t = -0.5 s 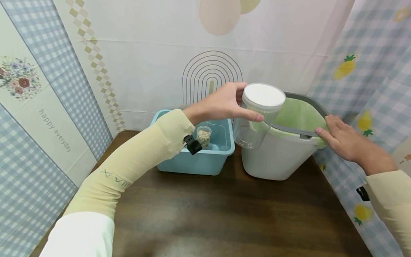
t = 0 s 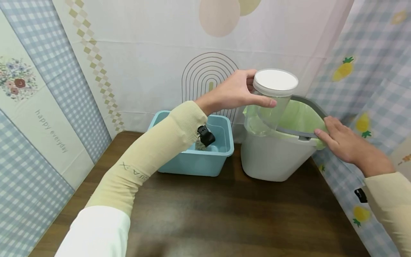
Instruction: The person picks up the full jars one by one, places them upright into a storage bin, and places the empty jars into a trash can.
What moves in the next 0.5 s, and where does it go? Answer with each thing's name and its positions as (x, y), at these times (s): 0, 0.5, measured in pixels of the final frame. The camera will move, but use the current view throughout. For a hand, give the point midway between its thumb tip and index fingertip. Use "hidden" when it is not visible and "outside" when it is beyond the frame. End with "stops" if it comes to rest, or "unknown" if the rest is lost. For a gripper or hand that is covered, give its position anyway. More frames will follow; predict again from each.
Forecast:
clear plastic jar with white lid: (268, 103) (285, 93)
left hand: (274, 92) (290, 83)

